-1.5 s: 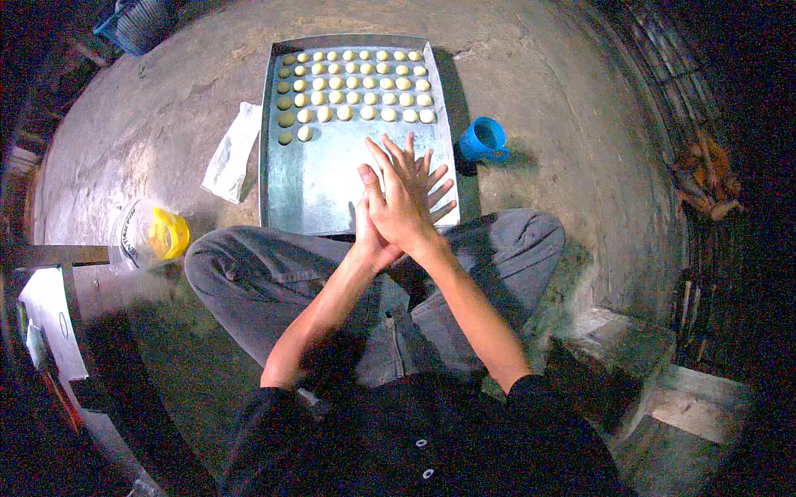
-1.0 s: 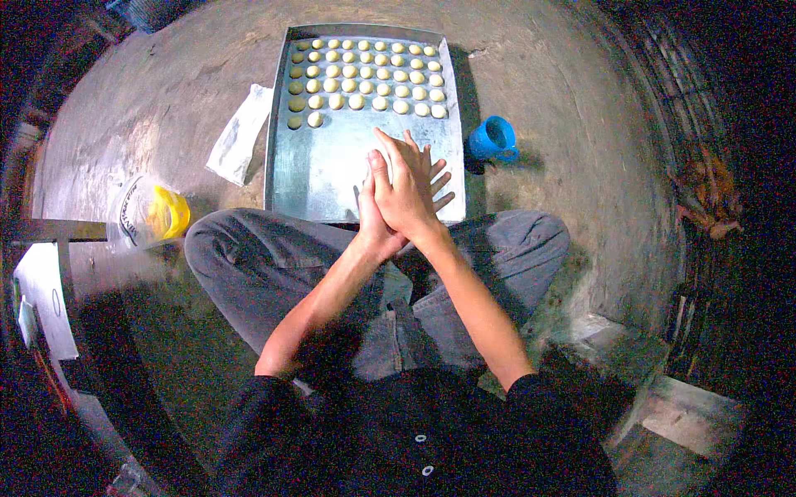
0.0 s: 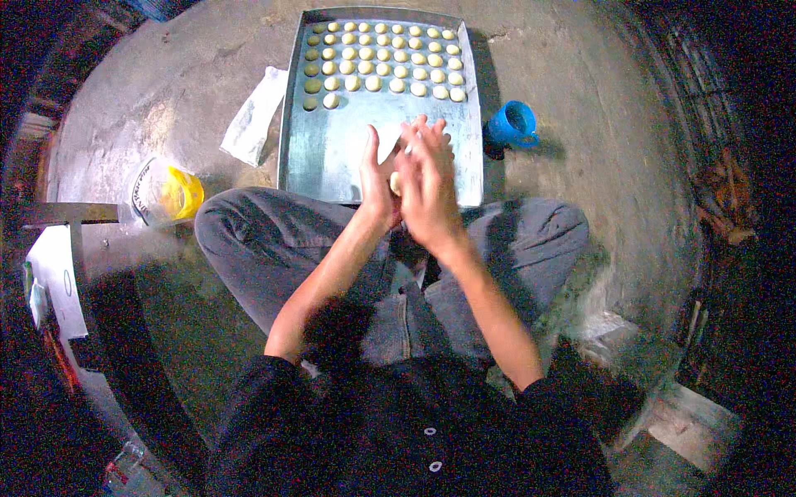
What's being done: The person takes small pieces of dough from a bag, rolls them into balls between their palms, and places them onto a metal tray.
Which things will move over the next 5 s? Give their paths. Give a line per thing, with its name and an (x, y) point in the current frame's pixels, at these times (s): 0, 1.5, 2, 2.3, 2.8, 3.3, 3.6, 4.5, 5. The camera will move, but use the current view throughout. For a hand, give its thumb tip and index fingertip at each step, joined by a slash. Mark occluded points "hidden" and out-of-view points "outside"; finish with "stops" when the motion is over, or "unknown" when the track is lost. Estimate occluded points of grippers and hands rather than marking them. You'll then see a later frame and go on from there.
left hand: (365, 127)/(426, 119) (463, 175)/(485, 166) (464, 187)/(484, 173) (449, 175)/(480, 172) (417, 171)/(457, 162) (416, 162)/(455, 156) (427, 189)/(468, 183) (407, 169)/(460, 159) (400, 161)/(448, 148)
right hand: (396, 161)/(405, 126) (452, 163)/(478, 146) (467, 164)/(490, 146) (437, 173)/(464, 152) (401, 196)/(415, 159) (403, 236)/(424, 183) (386, 212)/(427, 159) (388, 199)/(407, 158) (386, 196)/(414, 152)

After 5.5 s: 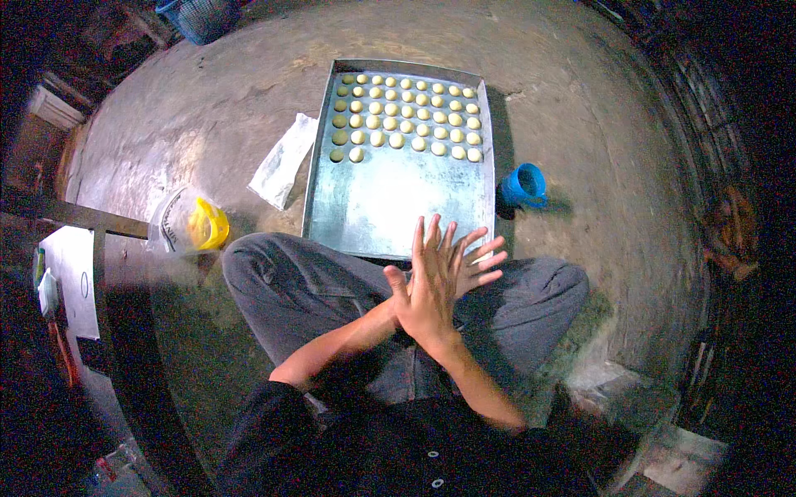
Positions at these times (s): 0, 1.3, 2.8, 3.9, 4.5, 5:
left hand: (434, 229)/(486, 228) (422, 218)/(454, 212) (411, 204)/(451, 202) (404, 211)/(445, 205) stops
right hand: (384, 267)/(427, 217) (420, 230)/(437, 202) (438, 221)/(448, 194) (400, 241)/(422, 202) (400, 236)/(419, 201) (415, 243)/(428, 214)

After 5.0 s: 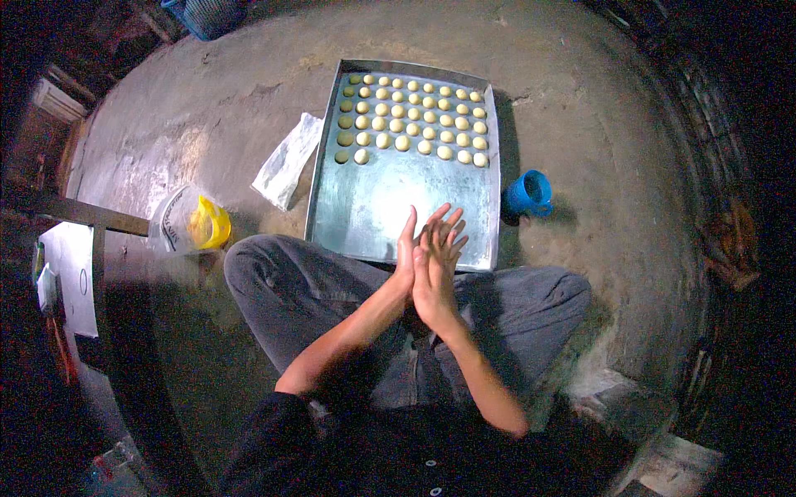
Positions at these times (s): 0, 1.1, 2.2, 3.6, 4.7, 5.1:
left hand: (408, 210)/(450, 207) (422, 215)/(461, 213) (427, 222)/(461, 209) (420, 231)/(459, 212) (431, 214)/(469, 214) (410, 200)/(454, 191)
right hand: (419, 248)/(432, 218) (440, 225)/(447, 203) (395, 254)/(429, 206) (401, 226)/(427, 193) (435, 223)/(468, 185) (391, 234)/(428, 187)

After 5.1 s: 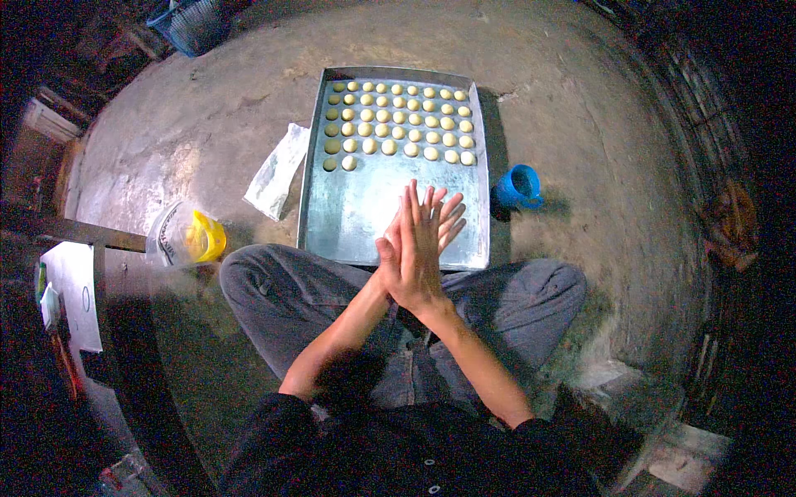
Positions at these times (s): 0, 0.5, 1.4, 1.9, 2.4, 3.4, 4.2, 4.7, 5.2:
left hand: (400, 203)/(445, 192) (445, 218)/(462, 209) (425, 217)/(450, 208) (420, 216)/(450, 205) (405, 215)/(446, 203) (439, 217)/(464, 211) (398, 207)/(439, 195) (425, 215)/(457, 207) (432, 224)/(461, 217)
right hand: (382, 237)/(416, 189) (439, 210)/(464, 174) (427, 221)/(450, 201) (414, 224)/(441, 200) (391, 259)/(424, 216) (443, 206)/(461, 174) (404, 243)/(429, 206) (431, 234)/(451, 202) (437, 226)/(458, 201)

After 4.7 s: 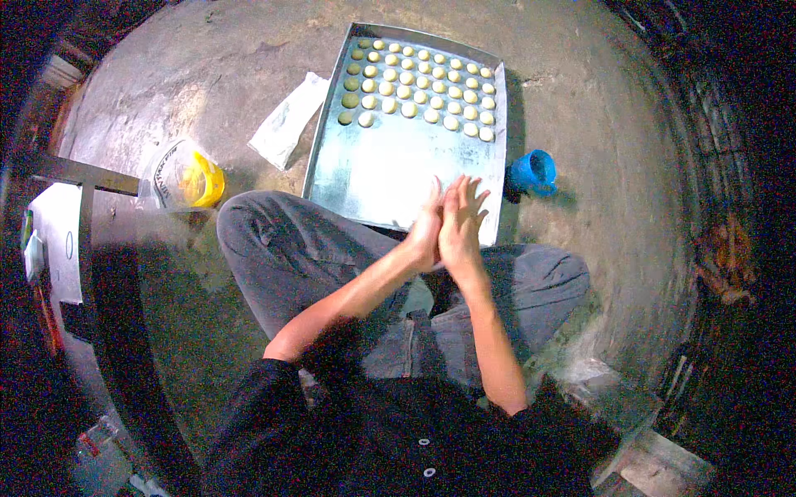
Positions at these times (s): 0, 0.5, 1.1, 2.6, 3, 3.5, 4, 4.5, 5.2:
left hand: (429, 181)/(460, 178) (435, 192)/(462, 189) (405, 181)/(449, 178) (395, 162)/(459, 168) (399, 163)/(456, 167) (398, 162)/(431, 162) (398, 154)/(447, 154) (393, 150)/(454, 148) (399, 155)/(453, 154)
right hand: (434, 201)/(456, 172) (441, 193)/(463, 171) (400, 220)/(440, 183) (442, 155)/(439, 135) (421, 168)/(428, 141) (415, 224)/(424, 209) (433, 216)/(429, 200) (466, 205)/(462, 179) (444, 195)/(440, 154)

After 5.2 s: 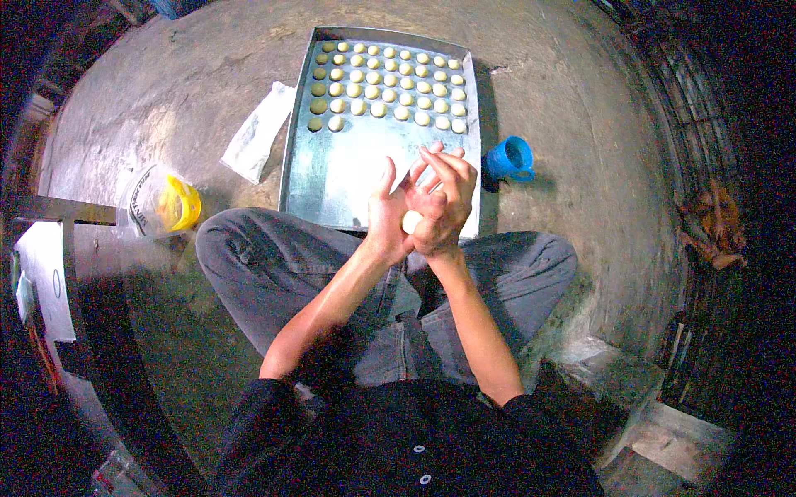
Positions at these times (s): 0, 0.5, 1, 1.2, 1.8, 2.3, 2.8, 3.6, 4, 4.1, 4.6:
left hand: (384, 155)/(440, 149) (375, 155)/(451, 160) (392, 157)/(450, 161) (396, 158)/(453, 172) (378, 155)/(429, 146) (387, 159)/(435, 149) (395, 161)/(447, 155) (366, 146)/(434, 138) (355, 146)/(424, 132) (356, 146)/(426, 133) (362, 148)/(430, 135)
right hand: (433, 192)/(426, 150) (414, 152)/(413, 123) (400, 166)/(396, 136) (410, 162)/(407, 130) (433, 175)/(437, 142) (471, 168)/(447, 138) (480, 163)/(454, 132) (435, 213)/(446, 177) (408, 228)/(429, 184) (409, 228)/(429, 188) (419, 225)/(445, 184)

